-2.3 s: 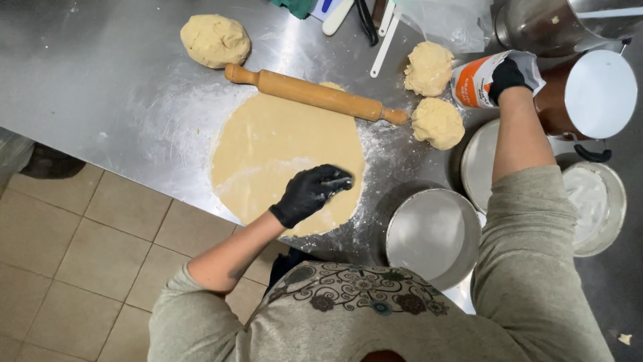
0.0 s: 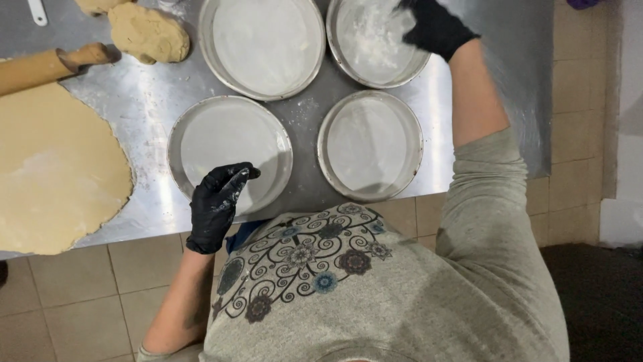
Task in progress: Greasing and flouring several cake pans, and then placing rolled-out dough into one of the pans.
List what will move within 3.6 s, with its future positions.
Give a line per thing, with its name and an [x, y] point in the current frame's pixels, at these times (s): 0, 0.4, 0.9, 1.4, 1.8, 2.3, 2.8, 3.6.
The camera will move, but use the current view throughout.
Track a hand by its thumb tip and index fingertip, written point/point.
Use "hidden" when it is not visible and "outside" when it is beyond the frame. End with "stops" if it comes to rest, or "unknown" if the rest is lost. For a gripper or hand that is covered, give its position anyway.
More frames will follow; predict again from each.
round metal cake pan: [380, 35] [385, 29] [253, 91] [208, 96] [213, 94] [208, 98] [74, 185] outside
left hand: [243, 181]/[246, 167] [259, 177]/[270, 163] [258, 80]/[239, 61] [199, 100]/[190, 91] [208, 112]/[208, 104] [191, 123]/[182, 112] [175, 132]/[170, 127] [130, 113]/[156, 88]

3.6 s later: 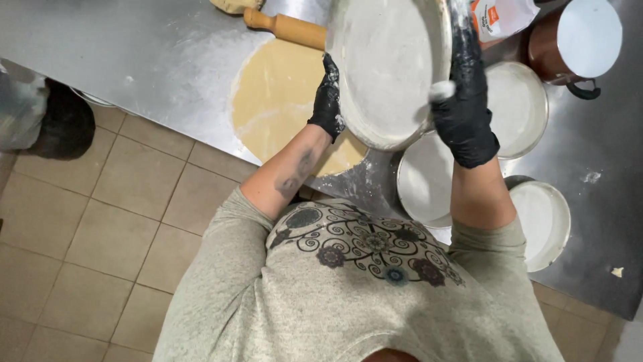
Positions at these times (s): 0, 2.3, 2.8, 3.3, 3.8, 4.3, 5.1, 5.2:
round metal cake pan: [387, 65] [219, 28] [232, 33] outside outside outside [222, 42] [233, 54]
left hand: [327, 60]/[350, 56] [212, 72]/[203, 62] [204, 78]/[194, 67] [184, 48]/[182, 44] [173, 53]/[160, 46] [168, 52]/[161, 48] [186, 83]/[180, 77] [191, 92]/[184, 82]

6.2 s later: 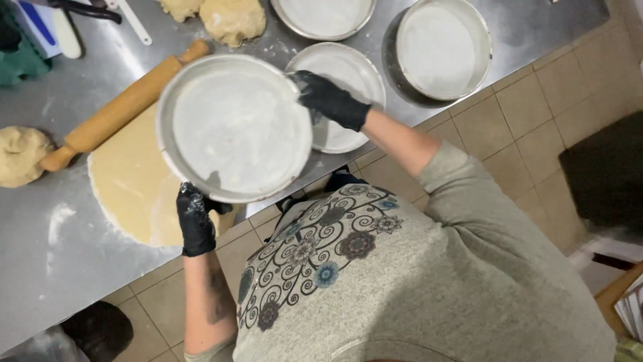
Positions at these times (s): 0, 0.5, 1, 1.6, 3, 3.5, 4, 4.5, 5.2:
round metal cake pan: [236, 128] outside outside outside outside hidden hidden hidden hidden
wooden rolling pin: [125, 106] [125, 106] [125, 106] [11, 79] [16, 108] [90, 159] [114, 220] [108, 238] [78, 201]
rolled-out dough sheet: [136, 181] [136, 181] [136, 181] [136, 181] [43, 140] [107, 168] [116, 222] [113, 240] [101, 201]
left hand: [189, 189]/[195, 179] [249, 173]/[247, 157] [178, 183]/[181, 174] [98, 77]/[96, 80] [136, 129]/[116, 121] [160, 186]/[133, 170] [90, 268]/[91, 268] [66, 302]/[81, 291] [51, 191]/[61, 182]
right hand: [293, 101]/[282, 73] [436, 14]/[432, 19] outside [125, 55]/[133, 55] [163, 121]/[152, 108] [200, 158]/[188, 146] [237, 192]/[227, 167] [238, 190]/[233, 179] [260, 235]/[258, 218]

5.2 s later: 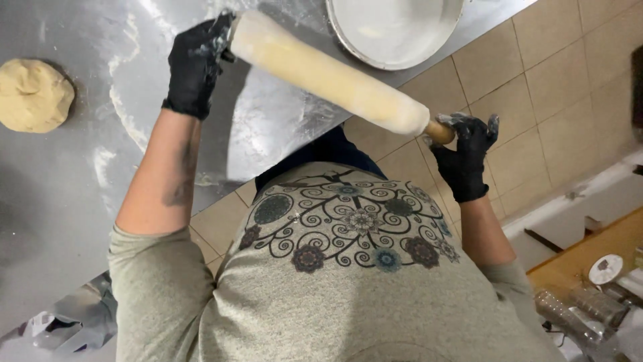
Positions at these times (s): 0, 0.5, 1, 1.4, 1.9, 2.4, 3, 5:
wooden rolling pin: [330, 74] [337, 59] [332, 53] [338, 46] [330, 56] [362, 45] [357, 30] [361, 15]
rolled-out dough sheet: [330, 74] [335, 64] [325, 63] [332, 56] [329, 56] [359, 47] [352, 45] [330, 46]
left hand: [222, 32]/[227, 21] outside outside outside outside unknown
right hand: [430, 140]/[442, 123] [423, 138]/[435, 117] [432, 134]/[428, 120] [432, 136]/[425, 122] [414, 157]/[427, 134] [438, 144]/[448, 125] [462, 107]/[447, 97] [426, 104]/[434, 82]

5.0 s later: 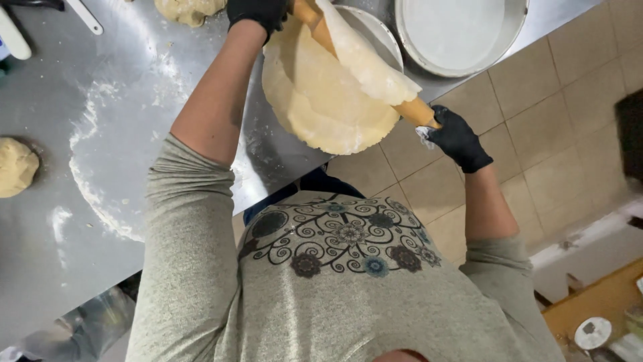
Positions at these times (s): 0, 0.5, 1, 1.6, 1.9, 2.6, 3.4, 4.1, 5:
wooden rolling pin: [357, 60] [382, 32] [128, 126] [79, 168] [38, 177] stops
rolled-out dough sheet: [332, 85] [318, 73] [318, 73] [318, 73] [318, 73] [320, 89] [326, 81] [322, 86] [327, 83]
right hand: [419, 131]/[425, 112] [430, 118]/[409, 119] [312, 159]/[290, 142] [323, 150]/[312, 139] [378, 122]/[372, 111] [407, 110]/[403, 98] [404, 114]/[407, 95] [395, 119]/[382, 108] [361, 145]/[353, 130]

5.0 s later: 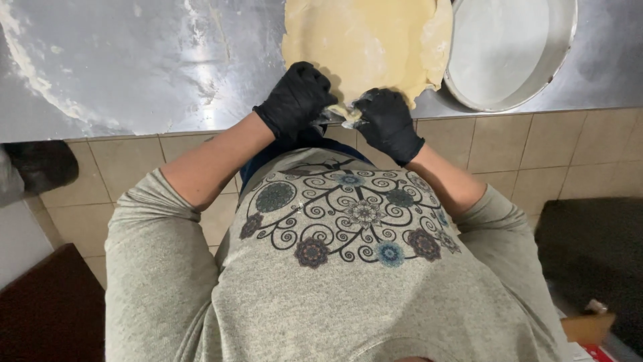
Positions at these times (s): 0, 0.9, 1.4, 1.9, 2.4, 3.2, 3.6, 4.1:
rolled-out dough sheet: [366, 48] [365, 51] [351, 41] [344, 39] [345, 38] [357, 26] [377, 32] [355, 41]
right hand: [356, 125]/[355, 107] [407, 61]/[448, 25] outside outside outside outside [314, 71]/[313, 40] outside

